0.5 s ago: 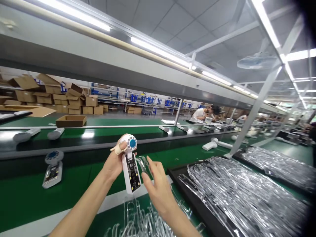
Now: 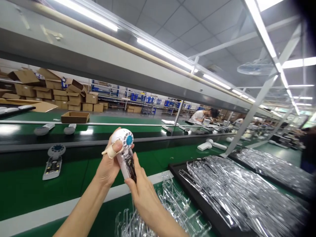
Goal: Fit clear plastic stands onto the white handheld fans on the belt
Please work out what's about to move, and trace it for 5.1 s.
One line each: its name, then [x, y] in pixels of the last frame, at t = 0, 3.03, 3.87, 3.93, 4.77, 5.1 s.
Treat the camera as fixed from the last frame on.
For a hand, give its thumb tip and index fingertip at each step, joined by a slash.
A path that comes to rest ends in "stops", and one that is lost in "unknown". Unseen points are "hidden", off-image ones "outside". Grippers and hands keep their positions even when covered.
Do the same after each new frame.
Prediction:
white handheld fan: [126, 155] hidden hidden outside stops
right hand: [129, 177]/[134, 153] outside outside outside/[300, 193] [66, 220]/[70, 219] [73, 223]/[73, 220]

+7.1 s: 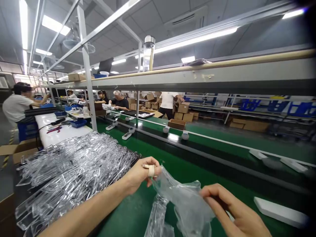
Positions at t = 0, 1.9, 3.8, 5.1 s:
bunch of bagged clear stands: [159, 219] [159, 219] outside [181, 209]
bunch of empty clear plastic bags: [187, 201] [167, 191] hidden hidden
white handheld fan: [281, 213] [281, 213] [281, 213] [188, 146]
left hand: [165, 168]/[158, 169] [162, 182]/[163, 177] [159, 162]/[158, 154] [188, 130]/[188, 134]
right hand: [200, 194]/[197, 200] [162, 165]/[161, 165] [169, 193]/[161, 188] [190, 155]/[195, 145]

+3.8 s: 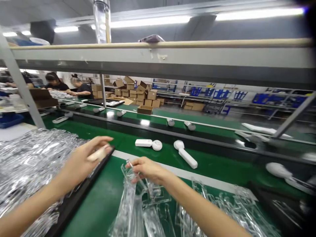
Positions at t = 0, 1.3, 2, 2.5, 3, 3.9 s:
bunch of bagged clear stands: [136, 207] [142, 181] stops
white handheld fan: [149, 144] [142, 125] [142, 121] [128, 132] [78, 122] [78, 122]
clear plastic stand: hidden [149, 136] [154, 132] hidden hidden hidden
white handheld fan: [185, 154] [185, 154] [185, 154] [185, 154] [177, 148] [160, 134]
clear plastic stand: hidden hidden hidden hidden [162, 174] [160, 145]
left hand: [121, 147]/[121, 140] [146, 112]/[148, 115] [154, 123]/[149, 120] [133, 127]/[130, 129] unknown
right hand: [133, 171]/[127, 169] [149, 134]/[155, 125] [163, 122]/[154, 130] [156, 180]/[157, 176] [168, 186]/[159, 173] [161, 148]/[165, 134]

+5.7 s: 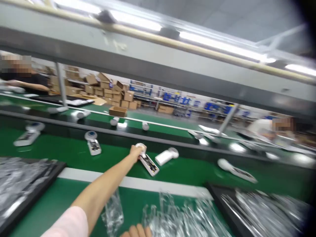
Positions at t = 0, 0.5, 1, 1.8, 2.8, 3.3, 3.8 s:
white handheld fan: [147, 160] [135, 159] [109, 158] [123, 148] [106, 141] [87, 144] [87, 144]
clear plastic stand: hidden hidden [134, 195] [130, 156] [110, 148] hidden hidden
white handheld fan: [166, 156] [166, 156] [166, 156] [166, 156] [166, 156] [122, 149] [123, 143]

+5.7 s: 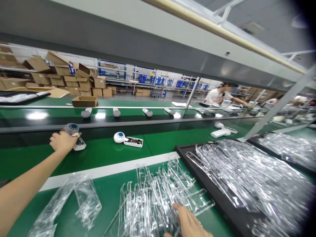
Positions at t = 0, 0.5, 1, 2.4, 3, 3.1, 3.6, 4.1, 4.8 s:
bunch of bagged clear stands: [69, 205] [69, 205] [69, 205] outside outside outside outside outside outside
white handheld fan: [76, 137] outside stops
white handheld fan: [128, 140] [125, 137] [119, 132] [110, 139] [102, 145] stops
clear plastic stand: hidden [172, 156] [124, 138] hidden hidden hidden hidden hidden hidden
bunch of clear plastic bags: hidden hidden hidden hidden hidden hidden [60, 186] outside outside

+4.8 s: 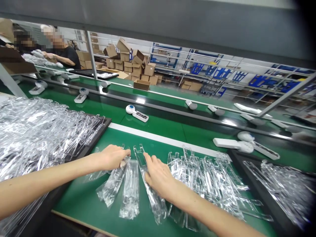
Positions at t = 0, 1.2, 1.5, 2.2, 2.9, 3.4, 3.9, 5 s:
bunch of clear plastic bags: [96, 171] [82, 142] [86, 153] [95, 174] [112, 169] [130, 148] [130, 151] hidden
clear plastic bag: [156, 201] [160, 190] [159, 172] [180, 164] hidden hidden hidden hidden
clear plastic bag: [130, 190] [130, 190] [130, 190] [130, 190] [132, 159] hidden hidden hidden
left hand: [123, 162]/[129, 157] [108, 118]/[108, 115] unknown
right hand: [149, 172]/[144, 154] [155, 167]/[152, 172] [164, 162]/[165, 168] [174, 134]/[170, 138] unknown

